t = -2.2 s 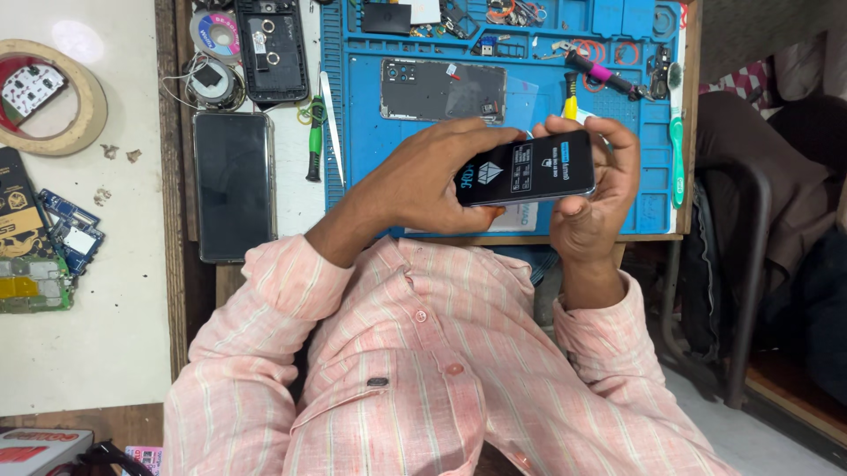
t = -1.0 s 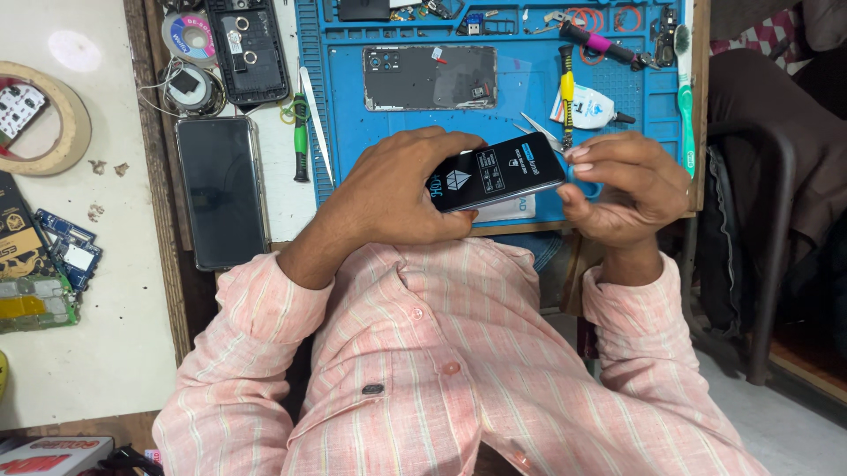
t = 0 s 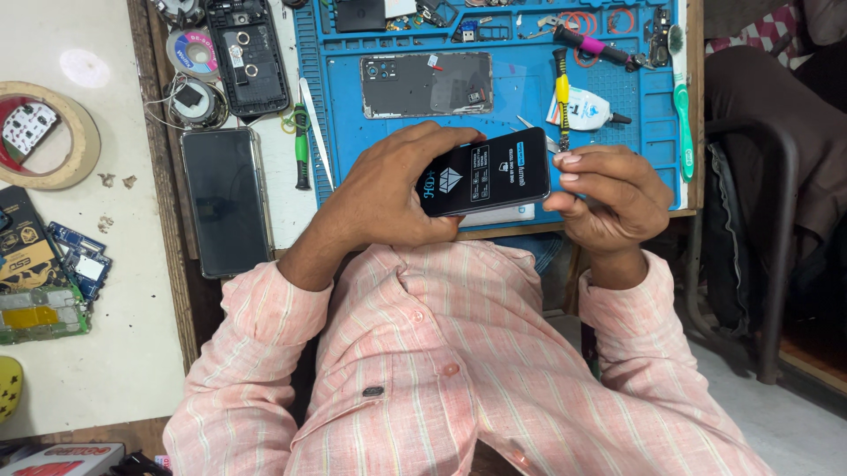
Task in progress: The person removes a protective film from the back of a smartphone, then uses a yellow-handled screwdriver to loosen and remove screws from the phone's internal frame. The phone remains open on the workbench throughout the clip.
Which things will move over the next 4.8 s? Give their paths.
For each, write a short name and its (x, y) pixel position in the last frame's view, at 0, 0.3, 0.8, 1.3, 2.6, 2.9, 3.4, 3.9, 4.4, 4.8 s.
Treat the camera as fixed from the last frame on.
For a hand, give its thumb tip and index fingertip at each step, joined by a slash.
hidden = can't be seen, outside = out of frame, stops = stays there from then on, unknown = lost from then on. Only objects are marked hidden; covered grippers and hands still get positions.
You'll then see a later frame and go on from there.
smartphone with its back cover off: (484, 173) (476, 179) (466, 195) (457, 220) (444, 210) (442, 214) (439, 193) (431, 197) (439, 216) (437, 207)
left hand: (452, 225)/(473, 138) (448, 223)/(480, 139) (457, 238)/(482, 150) (449, 262)/(479, 188) (402, 247)/(422, 133) (399, 253)/(417, 134) (392, 212)/(370, 135) (384, 216)/(364, 139) (416, 202)/(417, 157) (403, 178)/(408, 154)
right hand: (542, 203)/(566, 176) (515, 222)/(541, 196) (491, 250)/(515, 215) (464, 264)/(472, 230) (491, 197)/(479, 182) (482, 200)/(467, 187) (484, 192)/(484, 173) (477, 198)/(479, 177) (461, 206)/(415, 216) (462, 193)/(413, 205)

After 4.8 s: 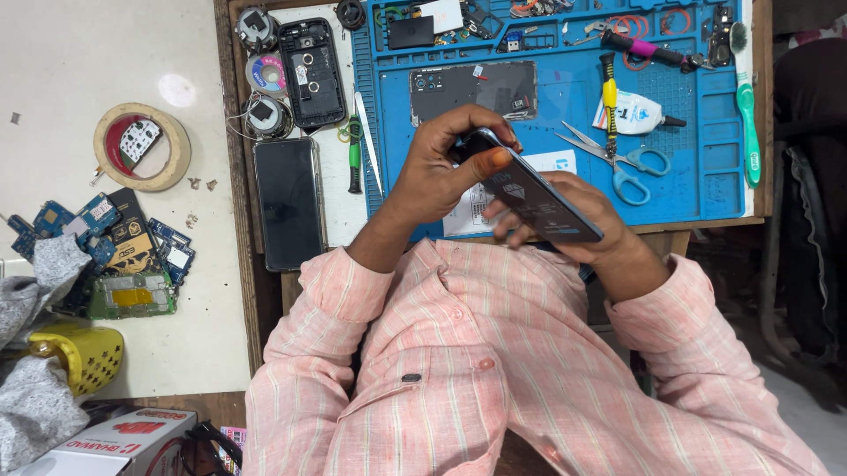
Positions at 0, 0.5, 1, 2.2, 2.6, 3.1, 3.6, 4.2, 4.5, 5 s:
smartphone with its back cover off: (528, 189) (515, 167) (513, 177) (500, 196) (507, 188) (496, 231) (470, 236) (462, 235) stops
yellow and black screwdriver: (610, 98) (610, 98) (610, 98) (610, 98) (610, 98) (610, 98) (610, 98) (610, 98) (576, 151) (564, 218)
left hand: (503, 160)/(506, 140) (500, 161)/(491, 141) (503, 169)/(493, 154) (480, 211)/(479, 192) (474, 237)/(459, 135) (453, 273)/(437, 191) (425, 279)/(417, 203) (415, 282)/(405, 202) (412, 286)/(400, 202) (414, 301)/(393, 222)
right hand: (550, 176)/(499, 191) (535, 168)/(541, 154) (528, 175)/(534, 165) (522, 229)/(499, 172) (531, 229)/(509, 165) (516, 265)/(510, 207) (489, 281)/(489, 216) (572, 173)/(598, 140) (582, 170)/(598, 138) (554, 216)/(610, 179)

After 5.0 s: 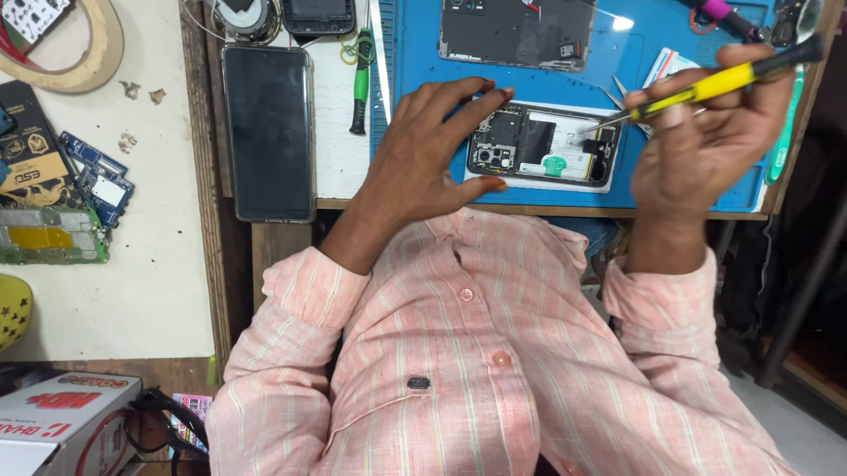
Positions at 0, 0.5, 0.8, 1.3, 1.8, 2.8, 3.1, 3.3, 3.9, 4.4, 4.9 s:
yellow and black screwdriver: (708, 87) (575, 88) (571, 89) (573, 82) (578, 79) (605, 81) (620, 45) (613, 48) (602, 49) (580, 65) (570, 48)
left hand: (501, 189)/(504, 96) (487, 147)/(482, 118) (482, 143)/(477, 126) (485, 125)/(477, 111) (493, 111)/(486, 96) (500, 173)/(511, 44) (499, 164)/(505, 40) (499, 162)/(504, 42) (501, 161)/(506, 42) (503, 161)/(510, 40) (503, 162)/(512, 50)
right hand: (668, 98)/(723, 64) (548, 104)/(606, 51) (542, 102)/(600, 57) (542, 91)/(602, 52) (537, 94)/(604, 61) (578, 91)/(677, 53) (591, 57)/(694, 25) (586, 58)/(686, 23) (575, 62)/(667, 16) (548, 79)/(617, 49) (543, 74)/(605, 17)

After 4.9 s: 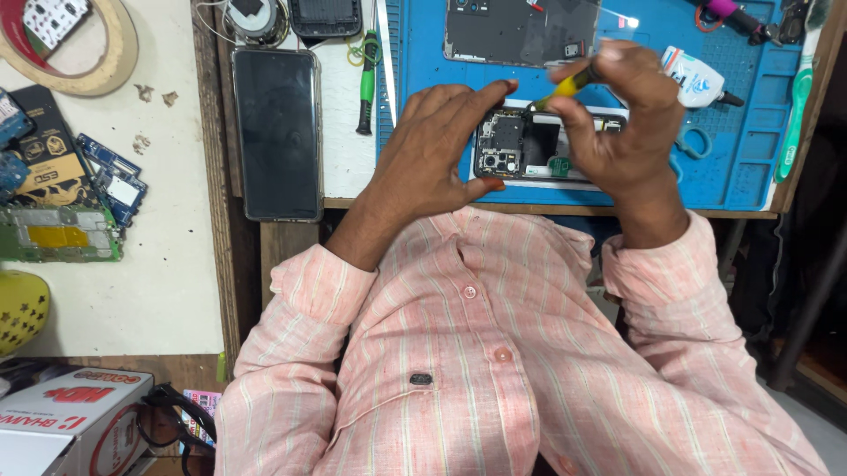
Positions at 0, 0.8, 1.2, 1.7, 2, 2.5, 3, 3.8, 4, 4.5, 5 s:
yellow and black screwdriver: (566, 87) (583, 73) (581, 62) (588, 57) (580, 67) outside outside (670, 54) (642, 55) (636, 53) (616, 97)
left hand: (500, 191)/(510, 82) (502, 186)/(510, 74) (506, 179)/(517, 60) (514, 177)/(520, 54) (512, 180)/(519, 50) (514, 180)/(523, 55) (539, 161)/(514, 37) (531, 174)/(532, 77) (526, 177)/(536, 74) stops
right hand: (541, 107)/(604, 56) (554, 99)/(616, 49) (554, 97)/(622, 42) (557, 89)/(624, 34) (561, 92)/(624, 38) outside outside (662, 49)/(748, 10) (635, 54)/(719, 17) (623, 54)/(708, 16) (590, 107)/(674, 77)

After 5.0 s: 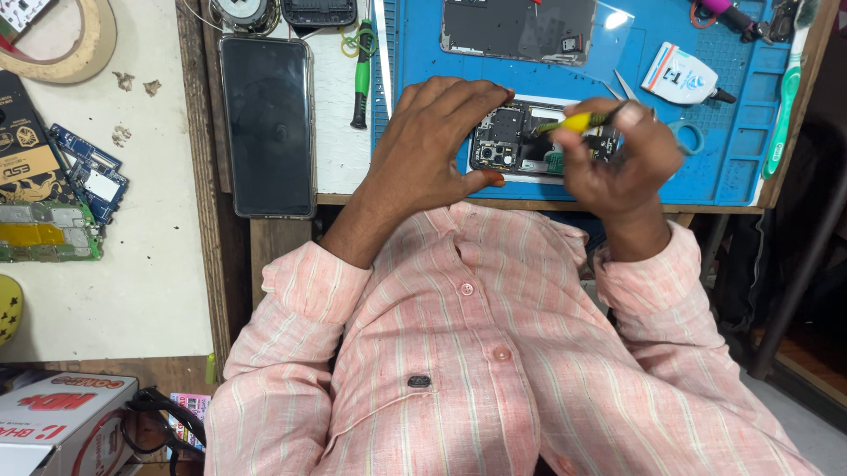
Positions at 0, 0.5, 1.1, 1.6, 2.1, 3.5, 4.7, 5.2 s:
yellow and black screwdriver: (576, 123) (550, 125) (569, 104) (568, 106) (560, 117) (572, 122) (590, 75) (608, 114)
left hand: (499, 186)/(506, 92) (493, 185)/(507, 92) (492, 175)/(505, 89) (491, 179)/(512, 76) (491, 180)/(512, 80) (495, 190)/(506, 86) (504, 135)/(497, 115) (502, 134)/(492, 124)
right hand: (554, 130)/(624, 110) (532, 126)/(619, 81) (534, 130)/(600, 84) (534, 133)/(597, 84) (534, 139)/(597, 98) (536, 139)/(609, 109) (605, 66)/(658, 40) (605, 118)/(691, 98)

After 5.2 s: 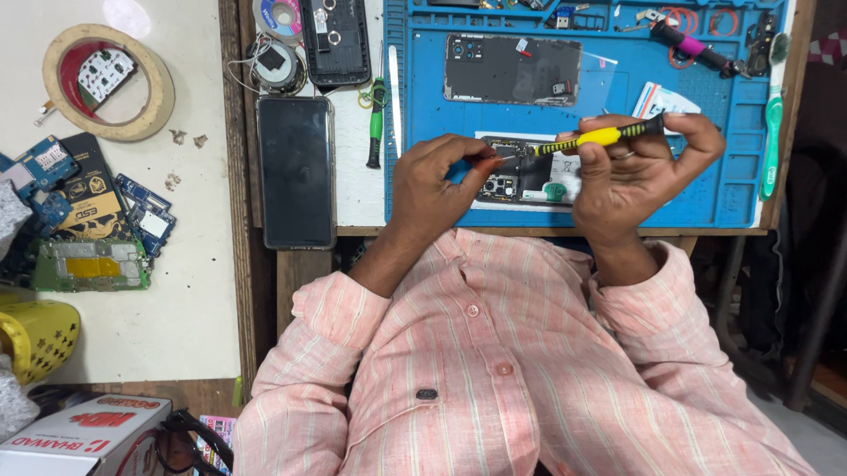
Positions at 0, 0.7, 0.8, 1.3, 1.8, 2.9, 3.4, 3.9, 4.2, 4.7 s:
yellow and black screwdriver: (590, 139) (583, 148) (581, 149) (582, 161) (570, 192) (554, 198) (545, 193) (556, 181) (543, 191) (546, 189)
left hand: (499, 161)/(489, 152) (500, 162)/(491, 151) (500, 162)/(492, 152) (472, 169)/(490, 126) (456, 167)/(484, 123) (499, 218)/(509, 132) (507, 215)/(510, 129) (506, 213)/(507, 129) (493, 214)/(508, 130) (493, 214)/(509, 128)
right hand: (588, 142)/(662, 121) (573, 155)/(650, 137) (570, 158)/(649, 140) (569, 170)/(640, 154) (561, 194)/(618, 183) (532, 210)/(586, 189) (539, 217)/(585, 183) (541, 208)/(600, 174) (531, 213)/(578, 175) (530, 211)/(577, 176)

